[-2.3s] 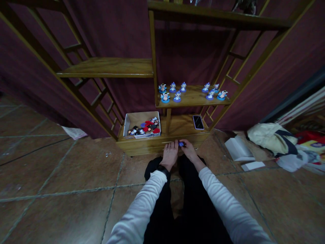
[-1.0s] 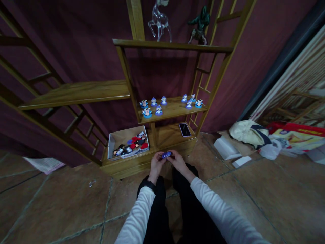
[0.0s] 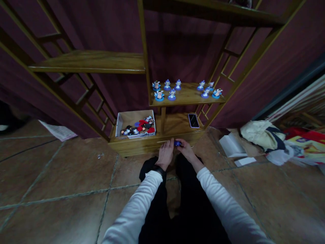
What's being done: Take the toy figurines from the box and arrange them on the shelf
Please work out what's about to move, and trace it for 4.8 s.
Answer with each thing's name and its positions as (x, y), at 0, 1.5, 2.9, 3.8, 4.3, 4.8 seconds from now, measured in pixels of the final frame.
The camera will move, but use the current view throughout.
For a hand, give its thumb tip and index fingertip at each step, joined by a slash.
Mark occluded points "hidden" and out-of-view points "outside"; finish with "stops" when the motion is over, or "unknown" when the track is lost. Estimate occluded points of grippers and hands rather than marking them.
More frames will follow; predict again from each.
purple and white figurine on a round base: (178, 144) (178, 140) (175, 140) (158, 148) stops
left hand: (171, 148)/(174, 139) (179, 145)/(178, 139) (175, 147)/(174, 140) (160, 156)/(160, 147) stops
right hand: (178, 148)/(175, 141) (181, 142)/(182, 140) (177, 145)/(179, 143) (161, 153)/(163, 149) stops

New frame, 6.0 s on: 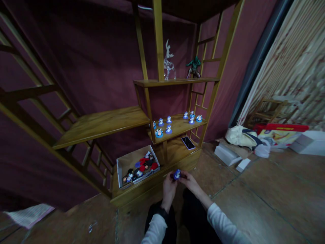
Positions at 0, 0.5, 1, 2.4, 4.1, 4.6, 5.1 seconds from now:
purple and white figurine on a round base: (177, 175) (183, 148) (179, 117) (177, 117) (178, 126) stops
left hand: (179, 180)/(176, 173) (182, 156)/(178, 147) (183, 167)/(183, 161) (181, 165)/(183, 163) (177, 167)/(180, 165) unknown
right hand: (178, 178)/(177, 175) (184, 150)/(183, 147) (178, 118)/(179, 118) (176, 119)/(177, 117) (177, 128)/(178, 123) (169, 165)/(168, 162) (148, 163)/(144, 163)

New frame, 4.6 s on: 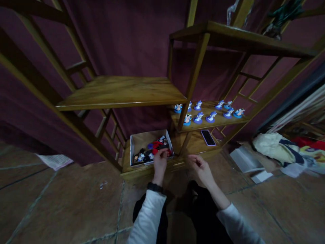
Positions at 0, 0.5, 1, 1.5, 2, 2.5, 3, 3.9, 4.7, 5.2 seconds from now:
black-haired figurine in dark clothes: hidden hidden hidden hidden hidden hidden (166, 141) (164, 141) (172, 146) (169, 144)
right hand: (192, 161)/(189, 157) (163, 149)/(159, 148) (149, 155)/(145, 153) (153, 149)/(150, 149) (164, 142)/(161, 142) (162, 147)/(159, 148) (168, 141)/(165, 142) (163, 144)/(164, 140) (172, 148)/(175, 146) (167, 146)/(171, 141)

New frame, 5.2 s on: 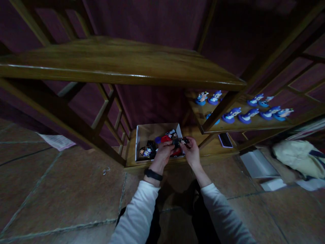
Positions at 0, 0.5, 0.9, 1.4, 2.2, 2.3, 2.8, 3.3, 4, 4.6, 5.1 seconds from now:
black-haired figurine in dark clothes: (183, 142) (184, 141) (184, 141) (183, 141) (183, 142) (181, 142) (179, 140) (179, 143) (179, 146) (182, 150) (190, 165)
left hand: (178, 145)/(178, 143) (180, 144)/(178, 143) (180, 143)/(178, 144) (179, 143)/(177, 144) (179, 144)/(176, 144) (179, 144)/(176, 143) (178, 143)/(175, 141) (178, 145)/(175, 145) (177, 148)/(175, 146) (180, 150)/(177, 147) (191, 171)/(183, 161)
right hand: (181, 144)/(185, 138) (183, 143)/(187, 137) (182, 143)/(186, 137) (182, 144)/(185, 138) (182, 146)/(183, 138) (181, 146)/(181, 138) (181, 145)/(180, 143) (180, 147)/(182, 148) (180, 150)/(179, 147) (188, 153)/(186, 148) (201, 174)/(195, 166)

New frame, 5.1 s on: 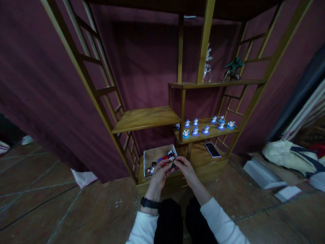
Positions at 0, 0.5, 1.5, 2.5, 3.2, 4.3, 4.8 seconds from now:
black-haired figurine in dark clothes: (172, 161) (175, 163) (175, 163) (167, 149) (165, 127) hidden hidden
left hand: (172, 164)/(169, 161) (178, 171)/(176, 167) (178, 173)/(174, 164) (173, 159)/(170, 148) (174, 136)/(170, 132) unknown
right hand: (175, 162)/(175, 161) (178, 170)/(178, 169) (182, 169)/(180, 164) (175, 154)/(174, 148) (176, 142)/(175, 137) (198, 194)/(195, 194) (198, 197)/(192, 197)

